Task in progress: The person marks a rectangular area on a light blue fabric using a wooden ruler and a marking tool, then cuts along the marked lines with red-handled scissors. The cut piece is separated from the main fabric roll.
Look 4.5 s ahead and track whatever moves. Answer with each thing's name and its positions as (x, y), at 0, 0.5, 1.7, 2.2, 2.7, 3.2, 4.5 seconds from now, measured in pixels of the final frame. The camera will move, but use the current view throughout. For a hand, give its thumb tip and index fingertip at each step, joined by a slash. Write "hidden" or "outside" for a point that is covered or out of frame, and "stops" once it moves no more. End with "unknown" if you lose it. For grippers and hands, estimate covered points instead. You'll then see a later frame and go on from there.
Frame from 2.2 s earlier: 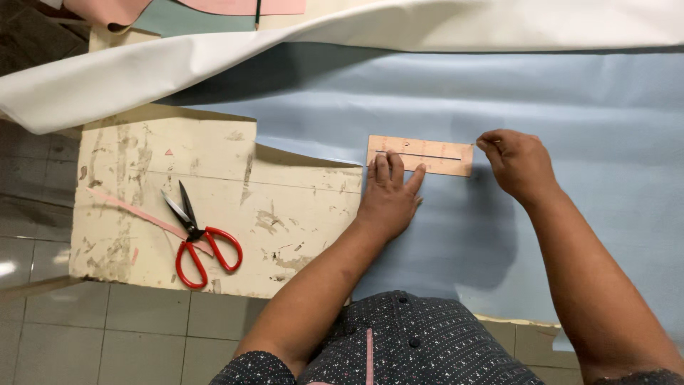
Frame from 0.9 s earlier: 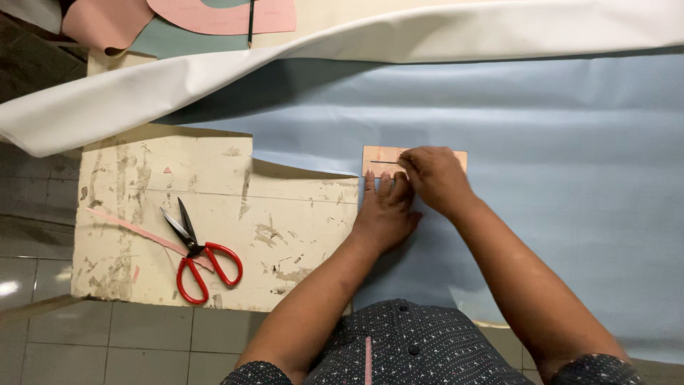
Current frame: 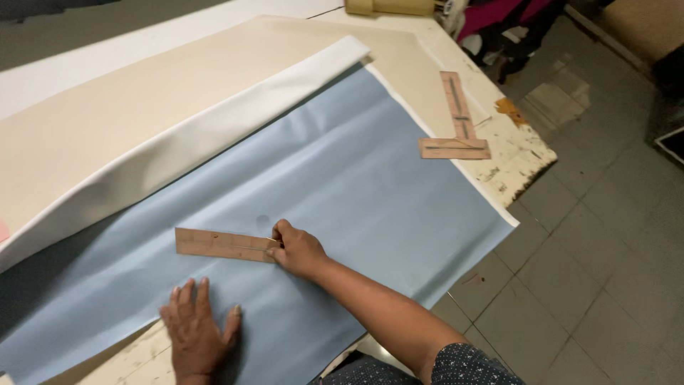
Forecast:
slotted wooden ruler template: (227, 245) (345, 198) (304, 205) stops
thin gold marking pen: (275, 241) (391, 194) (339, 175) stops
left hand: (239, 306)/(203, 278) (242, 305)/(207, 277) (269, 244)/(267, 233) (272, 246)/(265, 237) (268, 245)/(265, 235) (266, 244)/(267, 234) (272, 246)/(269, 238)
right hand: (268, 247)/(276, 231) (376, 193)/(386, 182) (331, 184)/(332, 174) (342, 187)/(331, 170) (341, 188)/(335, 175) stops

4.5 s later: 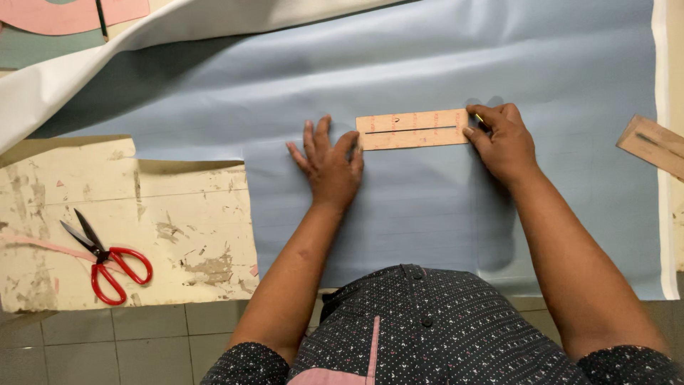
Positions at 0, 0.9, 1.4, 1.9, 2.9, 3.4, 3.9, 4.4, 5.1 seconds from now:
thin gold marking pen: (479, 118) (359, 133) (355, 120) (353, 121) (456, 100) (485, 103) (486, 142) (482, 119) (455, 104)
left hand: (358, 154)/(359, 143) (436, 181)/(422, 146) (436, 182)/(422, 145) (437, 183)/(424, 145) stops
right hand: (468, 130)/(470, 110) (357, 133)/(364, 134) (351, 119)/(357, 117) (348, 121)/(356, 119) (449, 104)/(450, 101) (480, 100)/(483, 99) (485, 140)/(487, 142) (471, 116)/(476, 115) (444, 108)/(450, 98)

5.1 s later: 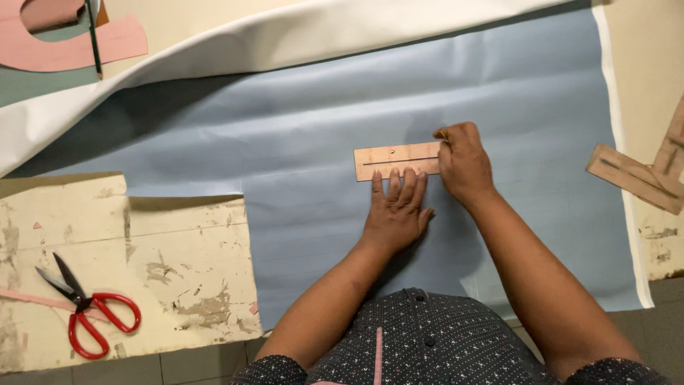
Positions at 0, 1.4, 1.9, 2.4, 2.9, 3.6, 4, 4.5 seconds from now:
slotted wooden ruler template: (407, 159) (542, 155) (514, 147) (513, 149) (513, 150) (519, 152) stops
thin gold marking pen: (444, 140) (599, 148) (562, 129) (564, 132) (565, 135) (565, 127) (485, 149) (471, 149)
left hand: (430, 210)/(421, 174) (482, 220)/(465, 195) (523, 199)/(509, 161) (520, 200)/(503, 162) (519, 200)/(502, 163) (519, 200)/(511, 161) (520, 203)/(516, 162) (522, 202)/(514, 168)
right hand: (434, 144)/(438, 134) (582, 155)/(589, 140) (548, 138)/(553, 122) (546, 140)/(551, 124) (551, 139)/(551, 126) (553, 125)/(551, 119) (488, 142)/(481, 141) (467, 157)/(464, 156)

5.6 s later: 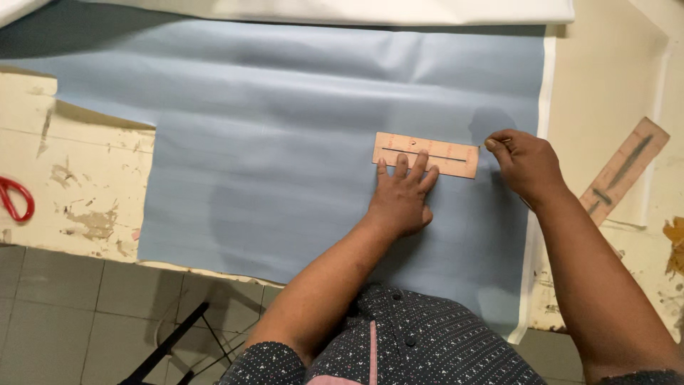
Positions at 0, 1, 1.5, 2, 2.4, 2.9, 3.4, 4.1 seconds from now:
thin gold marking pen: (496, 143) (489, 161) (388, 147) (475, 193) (469, 247) (473, 245) stops
left hand: (424, 210)/(434, 167) (424, 209)/(432, 166) (423, 209)/(423, 175) (427, 209)/(429, 169) (386, 259)/(375, 236) (350, 307)/(348, 291) (370, 306)/(356, 288) (376, 261)/(375, 236)
right hand: (489, 144)/(490, 143) (485, 158)/(482, 156) (386, 146)/(390, 146) (473, 201)/(470, 188) (453, 267)/(466, 235) (454, 264)/(465, 231) stops

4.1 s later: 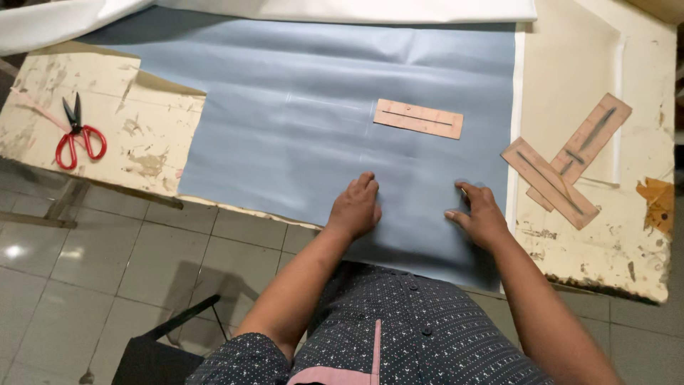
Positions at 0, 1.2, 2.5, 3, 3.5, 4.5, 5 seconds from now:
left hand: (376, 206)/(376, 184) (316, 181)/(320, 171) (342, 187)/(341, 168) (348, 160)/(344, 120) (317, 198)/(316, 181) (275, 174)/(265, 160) (278, 147)/(268, 124)
right hand: (445, 213)/(457, 181) (452, 218)/(468, 184) (449, 217)/(465, 183) (449, 217)/(466, 184) (456, 216)/(471, 185) stops

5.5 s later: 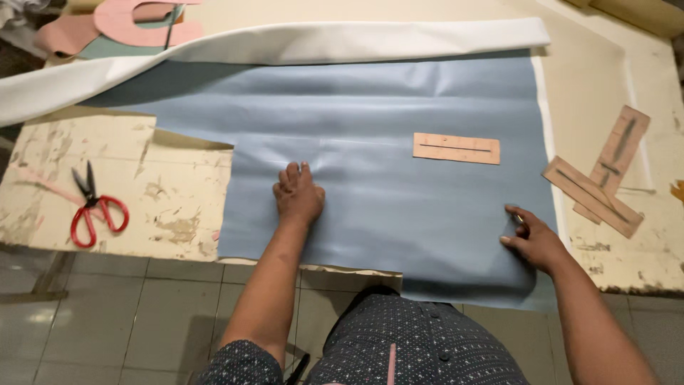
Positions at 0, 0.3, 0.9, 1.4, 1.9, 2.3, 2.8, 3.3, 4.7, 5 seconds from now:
slotted wooden ruler template: (456, 149) (456, 149) (456, 149) (456, 149) (456, 149) (456, 149) (470, 151) (502, 144) (489, 181) (490, 163)
thin gold marking pen: (517, 219) (518, 219) (531, 224) (534, 227) (532, 232) (529, 227) (506, 160) (536, 177) (515, 210) (514, 196)
light blue fabric sheet with white backing: (361, 144) (362, 146) (375, 157) (376, 157) (378, 157) (378, 157) (378, 157) (378, 157) (388, 135) (387, 118)
left hand: (317, 186)/(302, 160) (317, 182)/(301, 154) (328, 195)/(312, 168) (334, 197)/(321, 171) (339, 199)/(328, 176) (338, 199)/(327, 175) (338, 196)/(327, 173) (339, 197)/(329, 174) (369, 205)/(352, 176) (367, 181)/(351, 152)
right hand: (502, 242)/(510, 207) (498, 241)/(508, 207) (510, 245)/(523, 210) (515, 248)/(525, 214) (519, 254)/(524, 220) (515, 236)/(524, 219) (483, 166)/(514, 156) (515, 178)/(525, 185) (498, 213)/(511, 211) (497, 196)/(512, 194)

